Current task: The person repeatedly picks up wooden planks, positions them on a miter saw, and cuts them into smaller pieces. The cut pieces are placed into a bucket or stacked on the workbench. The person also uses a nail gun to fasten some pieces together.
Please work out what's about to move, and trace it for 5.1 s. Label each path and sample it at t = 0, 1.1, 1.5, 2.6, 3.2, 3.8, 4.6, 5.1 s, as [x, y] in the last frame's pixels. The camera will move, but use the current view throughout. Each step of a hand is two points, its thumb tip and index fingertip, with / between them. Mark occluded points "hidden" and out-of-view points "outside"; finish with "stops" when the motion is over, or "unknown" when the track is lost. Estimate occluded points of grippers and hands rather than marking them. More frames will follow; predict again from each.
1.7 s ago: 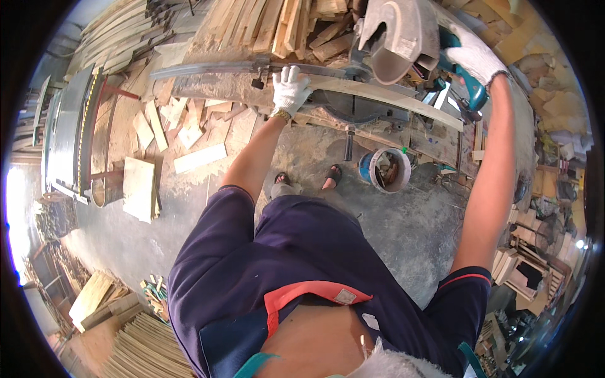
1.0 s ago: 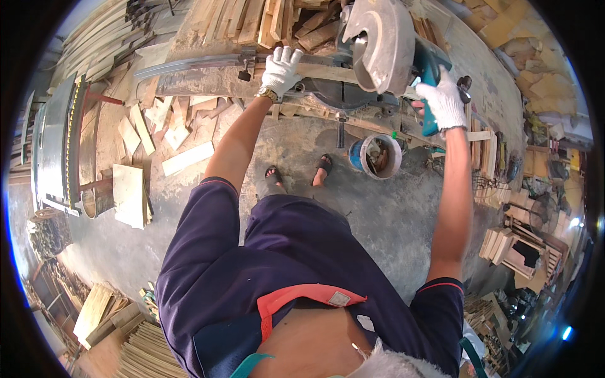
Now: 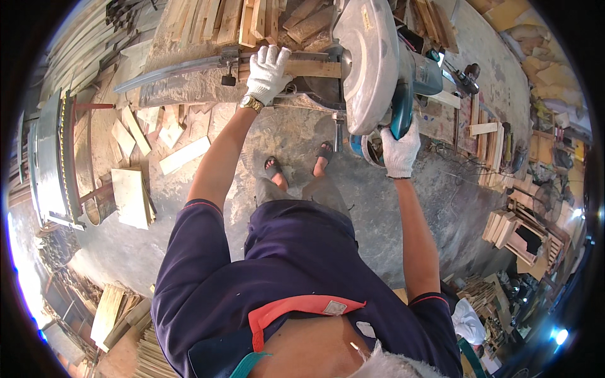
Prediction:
miter saw head with teal handle: [383, 71] [415, 26] [417, 29] [407, 39] [390, 57] [384, 58] [383, 65] [395, 57]
long wooden plank: [336, 70] [434, 111] stops
short wooden plank with a knot: hidden [269, 81] [288, 65] [288, 65] [297, 66] [301, 66] [298, 68] [295, 66]
left hand: [289, 76]/[287, 50] [273, 116]/[273, 112] [314, 64]/[311, 65] [270, 73]/[263, 44] [284, 71]/[275, 42] [286, 73]/[277, 45] [285, 75]/[275, 47] [285, 77]/[272, 44]
right hand: [385, 126]/[407, 113] [450, 50]/[454, 39] [447, 50]/[452, 42] [443, 65]/[453, 31] [401, 117]/[418, 100] [396, 123]/[417, 106] [388, 128]/[411, 113] [406, 106]/[425, 88]

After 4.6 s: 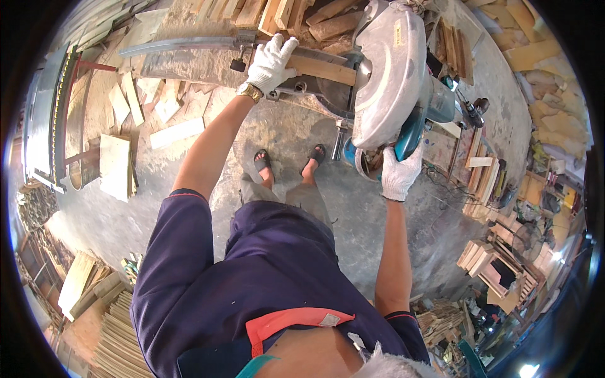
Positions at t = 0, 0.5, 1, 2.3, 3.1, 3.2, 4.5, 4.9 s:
miter saw head with teal handle: [399, 83] [417, 79] [457, 59] stops
short wooden plank with a knot: [312, 67] [309, 65] [335, 129] [365, 181] [384, 187] [385, 188] [383, 195] [385, 197]
left hand: [296, 71]/[294, 40] [296, 73]/[291, 37] [302, 140]/[304, 123] [344, 179]/[350, 166] [372, 207]/[370, 198] [373, 208]/[371, 199] [372, 217]/[369, 207] [374, 216]/[371, 208]
right hand: [390, 146]/[416, 136] [415, 129]/[437, 115] [422, 115]/[416, 115] [408, 211]/[397, 211] [460, 149]/[464, 157] [461, 151]/[466, 158] [466, 153]/[475, 155] [462, 157]/[469, 151]

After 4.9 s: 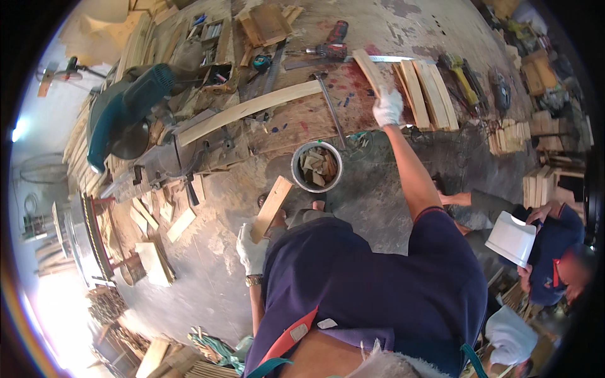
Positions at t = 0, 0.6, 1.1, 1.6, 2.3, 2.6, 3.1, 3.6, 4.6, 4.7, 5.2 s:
miter saw head with teal handle: [125, 115] [125, 115] [125, 115] [125, 115] [125, 115] [125, 115] [125, 115] [125, 115] [125, 115] [126, 120] [145, 113]
long wooden plank: [249, 107] [249, 107] [249, 107] [249, 107] [249, 107] [249, 107] [250, 110] [256, 119] [201, 137] stops
short wooden plank with a knot: [270, 209] [276, 197] [237, 192] [215, 194] [203, 191] [208, 185] [291, 158] [390, 132] [204, 134] stops
short pale wooden plank: [371, 73] [409, 91] [409, 91] [409, 91] [409, 91] [409, 91] [409, 91] [409, 91] hidden hidden hidden
left hand: [266, 233]/[254, 227] [264, 229]/[250, 216] [226, 222]/[213, 214] [201, 219]/[192, 214] [193, 218]/[184, 214] [196, 213]/[184, 206] [231, 151]/[223, 133] [228, 142]/[221, 128] [174, 161]/[166, 152] [175, 160]/[167, 151] [168, 165]/[152, 156]
right hand: [379, 99]/[381, 86] [370, 110]/[372, 98] [260, 127]/[262, 111] [303, 152]/[308, 144] [268, 117]/[268, 121] [247, 120]/[249, 129] [324, 166]/[317, 173] [397, 164]/[389, 158] [94, 111]/[117, 77] [105, 121]/[115, 88] [125, 110]/[133, 76]

